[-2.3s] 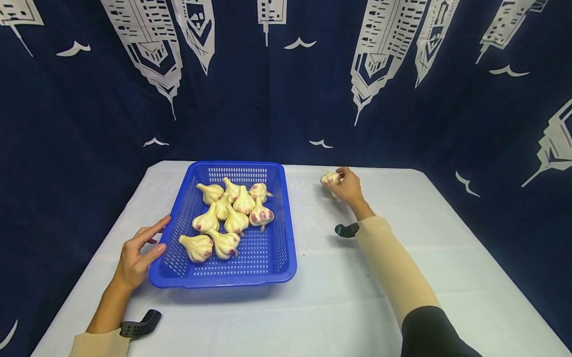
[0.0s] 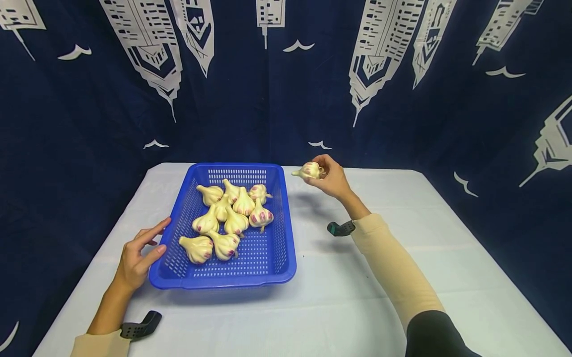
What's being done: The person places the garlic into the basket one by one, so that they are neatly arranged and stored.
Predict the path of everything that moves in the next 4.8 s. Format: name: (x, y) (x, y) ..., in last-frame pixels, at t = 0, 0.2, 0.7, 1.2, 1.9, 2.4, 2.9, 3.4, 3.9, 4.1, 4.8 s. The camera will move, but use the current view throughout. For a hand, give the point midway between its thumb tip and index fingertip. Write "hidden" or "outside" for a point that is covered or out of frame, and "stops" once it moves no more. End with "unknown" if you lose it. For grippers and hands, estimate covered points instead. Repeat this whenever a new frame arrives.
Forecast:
white garlic bulb: (311, 171) (307, 171) (299, 169) (288, 171) (274, 182) (259, 192) (243, 206) (241, 229) (249, 236) (251, 233) (249, 239)
right hand: (316, 171) (314, 171) (304, 169) (293, 170) (277, 183) (264, 192) (250, 208) (251, 231) (258, 237) (259, 234) (254, 237)

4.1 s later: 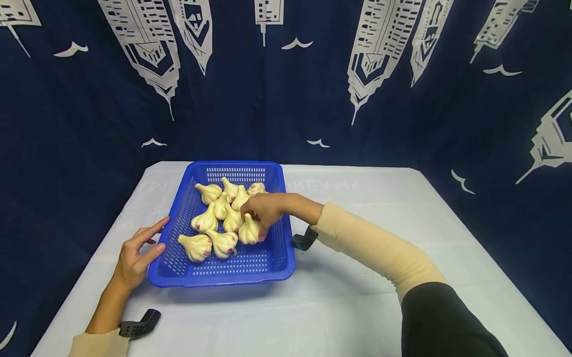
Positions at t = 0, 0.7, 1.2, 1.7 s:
right hand: (259, 233) (253, 235) (255, 215) (281, 199)

